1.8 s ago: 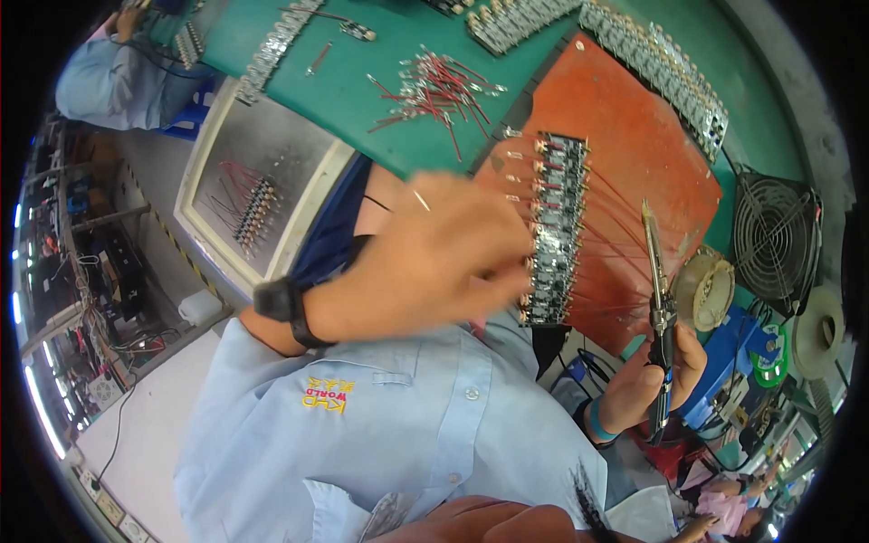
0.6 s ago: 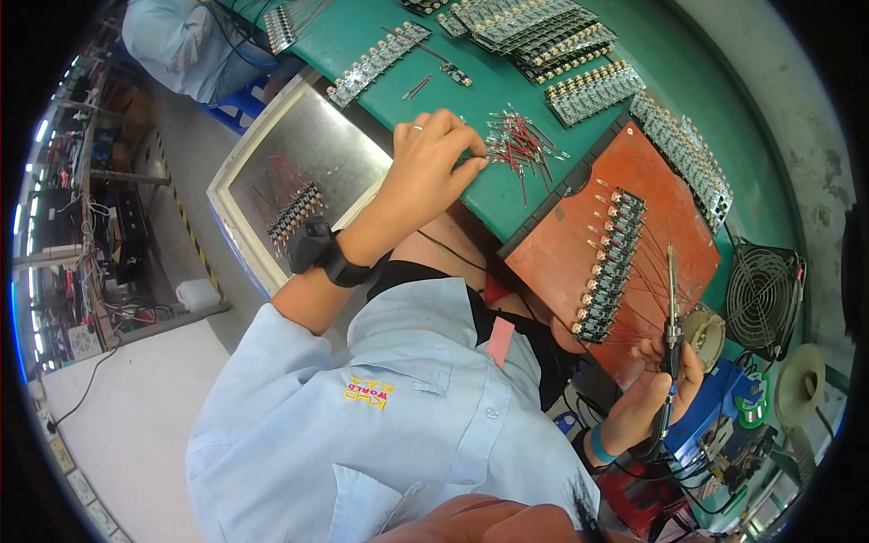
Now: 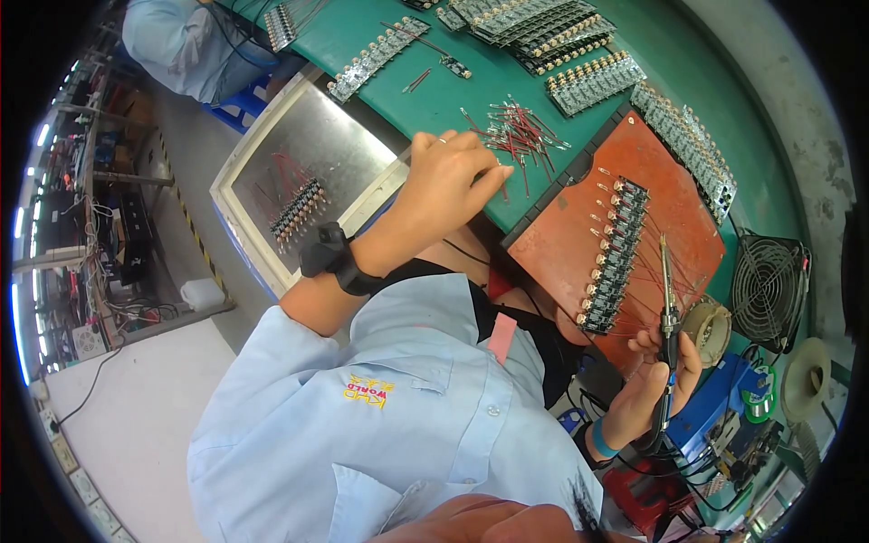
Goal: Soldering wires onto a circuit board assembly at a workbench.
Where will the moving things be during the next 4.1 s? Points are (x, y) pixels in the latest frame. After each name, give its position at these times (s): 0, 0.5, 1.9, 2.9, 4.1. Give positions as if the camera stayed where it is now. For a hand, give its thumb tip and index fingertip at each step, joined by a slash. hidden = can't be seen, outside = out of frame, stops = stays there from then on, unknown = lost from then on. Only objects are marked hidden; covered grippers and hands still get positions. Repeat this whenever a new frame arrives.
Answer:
blue and black soldering iron: (668, 333) (669, 328) (661, 322) (656, 367) (658, 365)
short red LED wire: (500, 166) (500, 170) (607, 321) hidden hidden
left hand: (498, 175)/(486, 176) (481, 168)/(478, 164) (585, 320)/(595, 309) (594, 256)/(596, 252) (599, 255)/(603, 249)
right hand: (666, 368)/(683, 332) (668, 365)/(682, 329) (631, 343)/(669, 317) (634, 411)/(676, 373) (631, 403)/(669, 371)

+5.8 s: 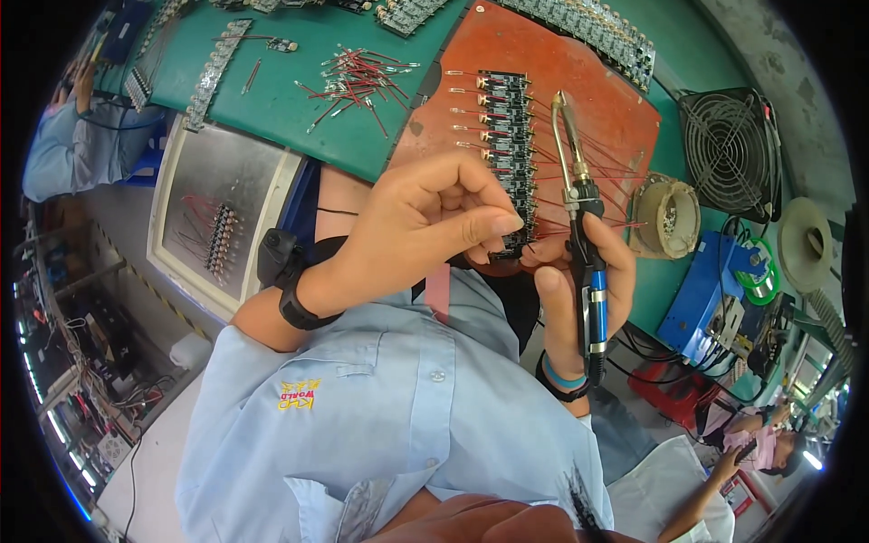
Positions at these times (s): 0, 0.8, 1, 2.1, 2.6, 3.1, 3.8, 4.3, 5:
blue and black soldering iron: (585, 225) (595, 223) (594, 222) (585, 292) (596, 291) (690, 296) (582, 294) (584, 292) (701, 294)
left hand: (503, 219)/(497, 212) (498, 250)/(505, 235) (498, 253)/(505, 238) (482, 193)/(482, 189) (480, 191)/(481, 188) (472, 194)/(469, 186) (483, 195)/(483, 189) stops
right hand: (542, 268)/(586, 217) (563, 262)/(600, 217) (561, 260)/(599, 216) (567, 333)/(604, 290) (570, 338)/(612, 290) (683, 354)/(686, 311) (569, 345)/(607, 300) (565, 338)/(603, 296) (693, 346)/(695, 309)

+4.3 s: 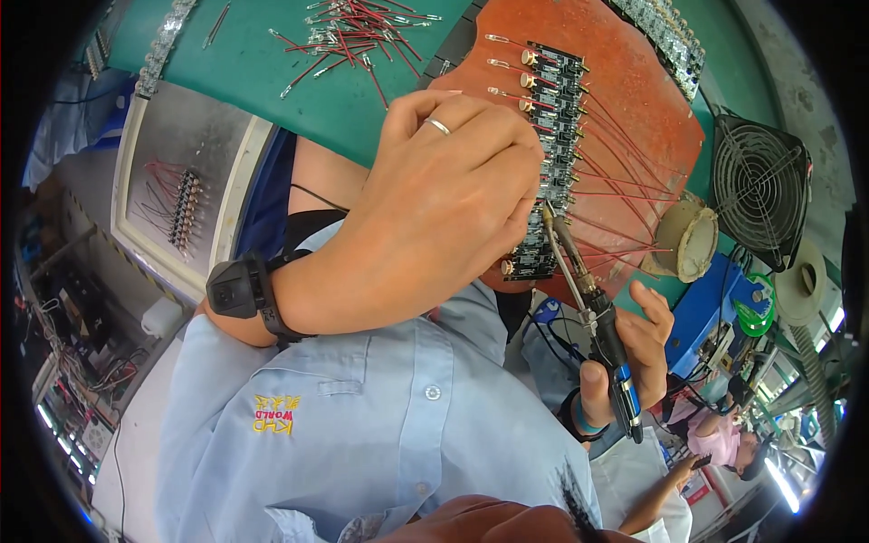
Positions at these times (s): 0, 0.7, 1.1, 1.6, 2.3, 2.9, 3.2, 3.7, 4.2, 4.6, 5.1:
blue and black soldering iron: (600, 318) (703, 320) (700, 308) (662, 271) (612, 252) (614, 253) (612, 247) (599, 243) (611, 251) (601, 250) (663, 301)
short red LED wire: hidden hidden (291, 74) (308, 72) (550, 300) (555, 306) (557, 300) (549, 299) (540, 297) (541, 300) hidden
left hand: (506, 197)/(509, 197) (510, 196)/(512, 196) (507, 193)/(508, 190) (297, 89)/(283, 84) (497, 296)/(515, 285) (523, 303)/(524, 294) (523, 298)/(526, 290) (518, 294)/(527, 287) (511, 296)/(495, 293) (514, 300)/(527, 290) (493, 234)/(502, 233)
right hand: (575, 367)/(618, 323) (687, 371)/(694, 331) (691, 356)/(702, 317) (663, 316)/(680, 266) (561, 293)/(618, 245) (554, 301)/(617, 248) (555, 295)/(621, 243) (551, 292)/(599, 243) (562, 302)/(620, 253) (549, 291)/(605, 246) (635, 355)/(677, 292)

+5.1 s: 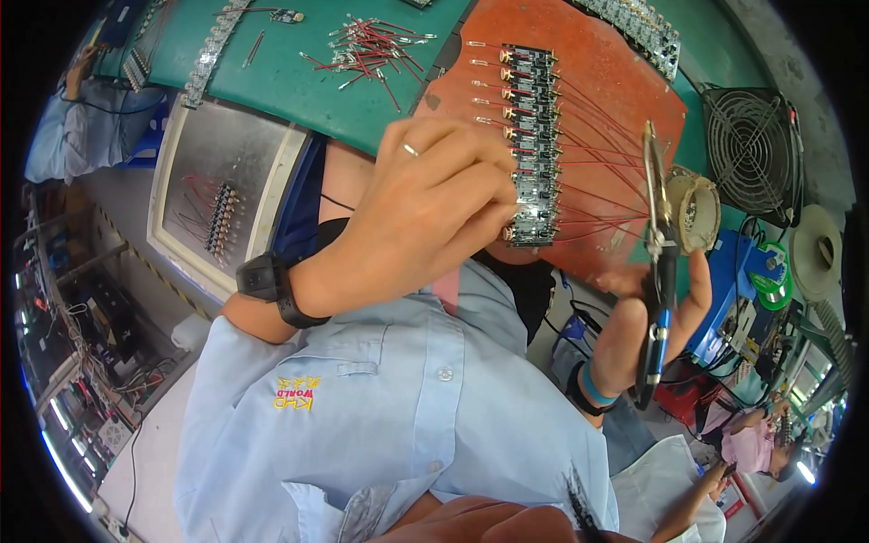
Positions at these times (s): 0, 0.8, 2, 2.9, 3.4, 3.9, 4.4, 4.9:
blue and black soldering iron: (661, 258) (601, 301) (659, 302) (646, 249) (627, 237) (636, 265) (625, 228) (634, 236)
short red LED wire: hidden hidden hidden (365, 81) (368, 80) (427, 59) (565, 266) (561, 257)
left hand: (494, 209)/(500, 204) (502, 191)/(506, 189) (504, 190)/(506, 188) (309, 79)/(300, 75) (357, 95)/(350, 89) (395, 83)/(394, 73) (534, 269)/(554, 256) (531, 256)/(537, 249)
right hand: (640, 311)/(677, 252) (580, 356)/(626, 311) (635, 370)/(679, 322) (639, 305)/(669, 256) (625, 291)/(651, 240) (626, 308)/(651, 248) (582, 268)/(623, 220) (598, 268)/(639, 228)

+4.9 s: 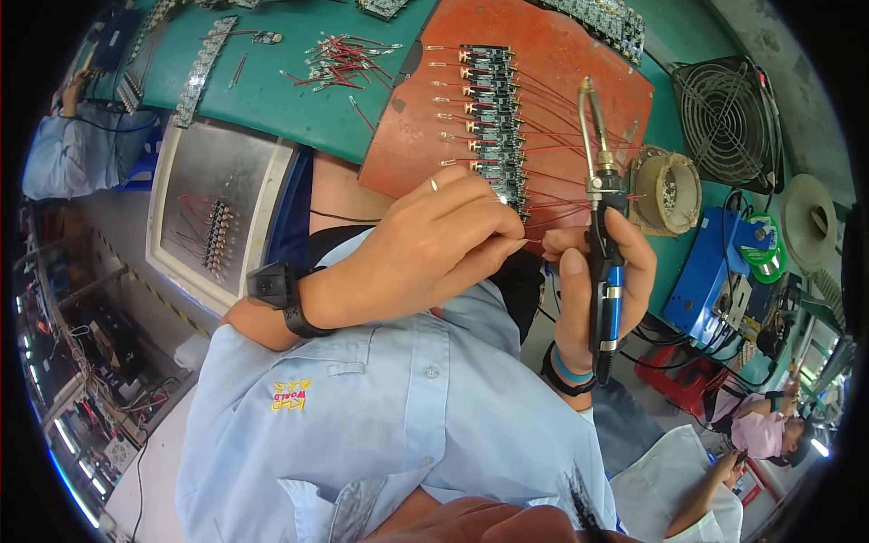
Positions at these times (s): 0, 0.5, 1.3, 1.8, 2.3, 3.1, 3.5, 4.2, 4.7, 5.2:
blue and black soldering iron: (606, 214) (608, 223) (583, 296) (580, 295) (609, 294) (617, 235) (616, 246) (597, 227) (594, 226) (628, 304)
short red LED wire: (534, 242) hidden hidden hidden hidden (467, 203) stops
short red LED wire: (363, 114) (363, 114) (363, 114) (363, 114) (363, 114) (360, 118) (420, 172) (532, 261) (522, 262) hidden
left hand: (504, 243)/(508, 235) (480, 234)/(480, 226) (472, 202)/(475, 199) (476, 202)/(479, 200) (476, 197)/(477, 197) (358, 121)/(354, 108) (395, 175)/(395, 166) (505, 265)/(507, 256) (492, 265)/(495, 255) (476, 221)/(479, 219)
right hand: (572, 249)/(610, 205) (576, 267)/(619, 220) (567, 349)/(611, 304) (564, 349)/(608, 304) (599, 357)/(640, 302) (613, 283)/(639, 233) (609, 298)/(632, 239) (559, 264)/(597, 220) (563, 270)/(601, 222) (618, 369)/(649, 302)

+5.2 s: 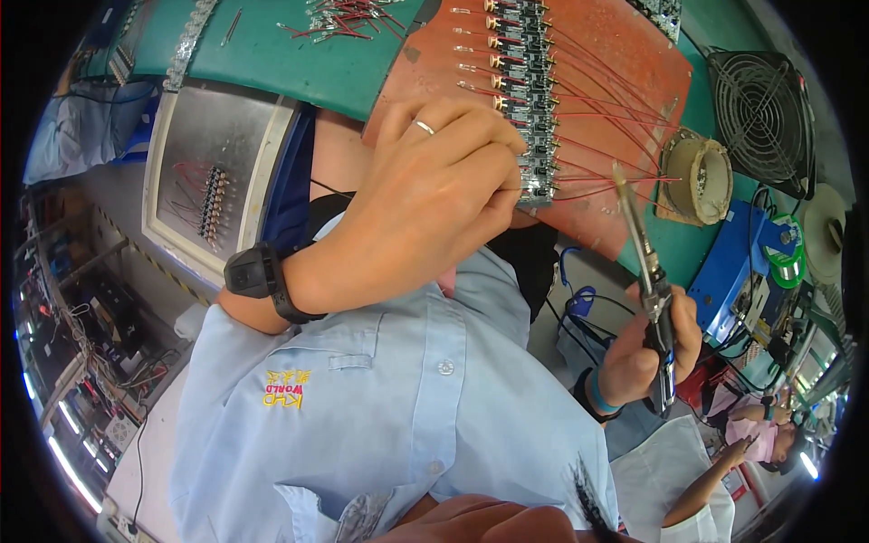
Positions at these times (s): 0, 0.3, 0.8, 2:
blue and black soldering iron: (656, 296) (602, 301) (600, 298) (715, 274)
left hand: (497, 191)/(502, 188) (494, 189)/(499, 188) (495, 190)/(497, 189) (496, 62)/(486, 40)
right hand: (640, 366)/(676, 296) (584, 363)/(632, 308) (577, 348)/(625, 305) (710, 320)/(705, 280)

